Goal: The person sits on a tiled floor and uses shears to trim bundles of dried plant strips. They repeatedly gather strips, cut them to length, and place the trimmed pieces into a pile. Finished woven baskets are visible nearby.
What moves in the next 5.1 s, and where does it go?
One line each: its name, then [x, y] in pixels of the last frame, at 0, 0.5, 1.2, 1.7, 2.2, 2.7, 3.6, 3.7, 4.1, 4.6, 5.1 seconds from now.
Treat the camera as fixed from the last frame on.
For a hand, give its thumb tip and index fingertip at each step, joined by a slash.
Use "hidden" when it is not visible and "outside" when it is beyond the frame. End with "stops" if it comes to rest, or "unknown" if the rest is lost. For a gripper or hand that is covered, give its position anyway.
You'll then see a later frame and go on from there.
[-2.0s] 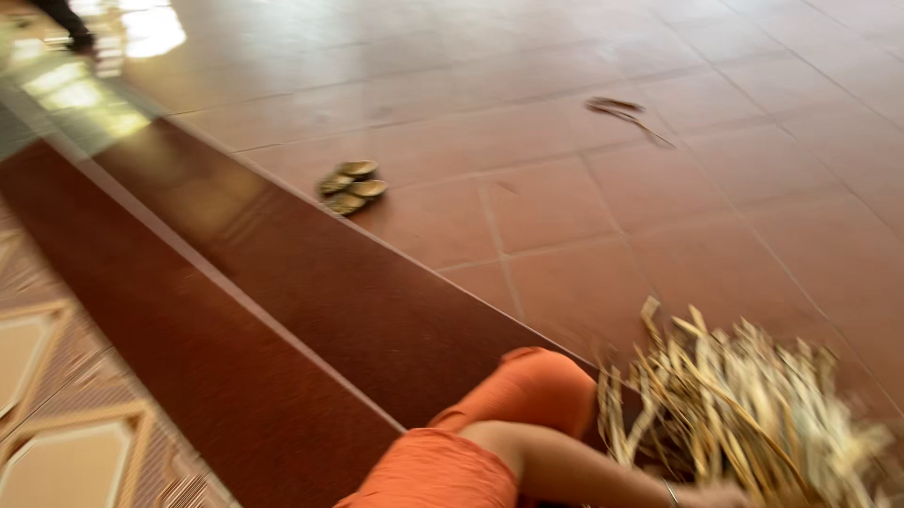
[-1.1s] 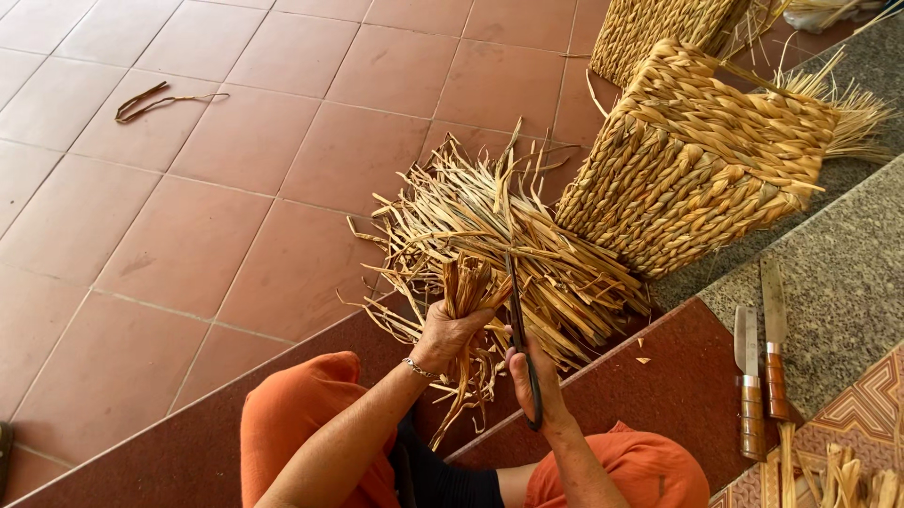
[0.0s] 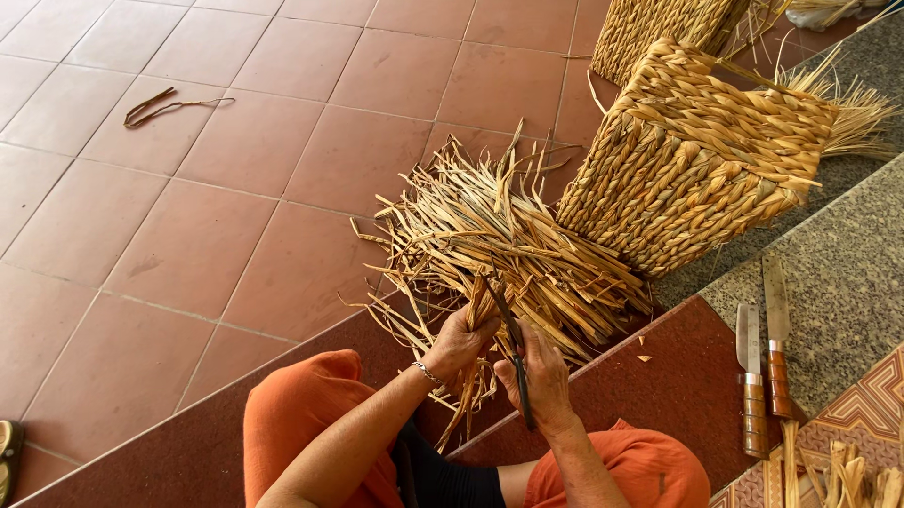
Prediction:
black metal shears: [516, 346] [531, 332] [519, 338] [518, 338] [521, 339] [535, 319] [530, 318] [529, 318] [525, 320] stops
bundle of dried plant strips: [472, 344] [473, 339] [465, 336] [467, 340] [468, 345] [478, 322] [482, 321] [480, 322] [477, 322] [468, 323] [470, 323]
left hand: [499, 321]/[503, 315] [499, 323]/[502, 294] [496, 319]/[490, 290] [502, 318]/[504, 295] [504, 320]/[511, 321] [499, 308]/[500, 304] [507, 302]/[506, 297] [506, 302]/[503, 296] [498, 300]/[501, 304] [491, 295]/[491, 295] [488, 299]/[488, 304]
right hand: [498, 363]/[522, 320] [525, 349]/[520, 335] [518, 359]/[509, 333] [508, 358]/[518, 324] [513, 354]/[522, 326] [528, 330]/[530, 317] [531, 316]/[516, 308] [531, 316]/[515, 308] [529, 319]/[515, 308] [523, 323]/[508, 311] [522, 326]/[511, 310]

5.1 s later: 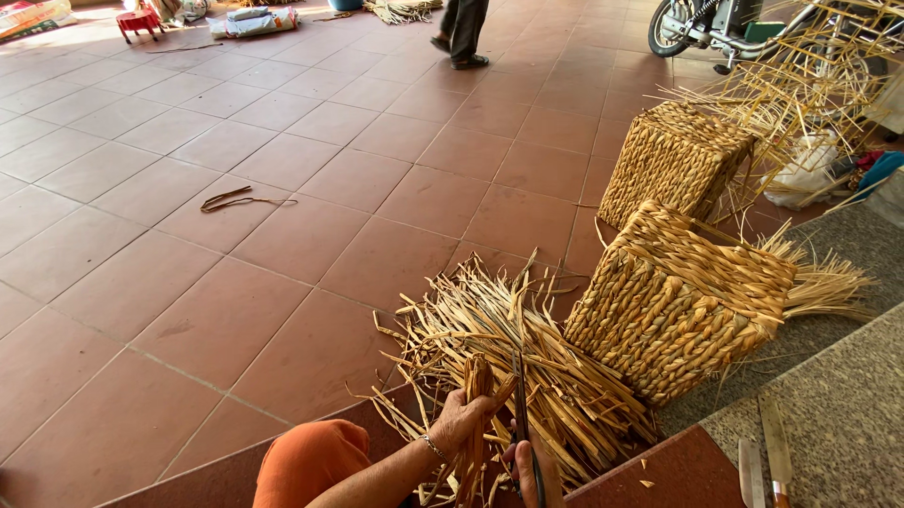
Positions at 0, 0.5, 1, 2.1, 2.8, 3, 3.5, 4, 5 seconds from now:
black metal shears: [523, 430] [520, 433] [520, 433] [525, 435] [522, 438] [525, 437] [553, 433] [570, 414] [549, 453]
bundle of dried plant strips: [475, 423] [468, 419] [468, 419] [473, 430] [472, 426] [475, 429] [480, 438] [498, 457] [488, 437]
left hand: [494, 401]/[494, 406] [489, 391]/[491, 390] [489, 394]/[491, 395] [500, 401]/[503, 399] [497, 396]/[502, 395] [501, 402]/[506, 402] [509, 419]/[512, 417] [529, 464]/[529, 418] [520, 423]/[518, 416]
right hand: [526, 433]/[516, 417] [525, 437]/[512, 422] [525, 438]/[512, 424] [524, 447]/[517, 427] [528, 451]/[509, 427] [529, 450]/[514, 429] [529, 443]/[533, 428] [534, 423]/[554, 399] [554, 470]/[539, 436]

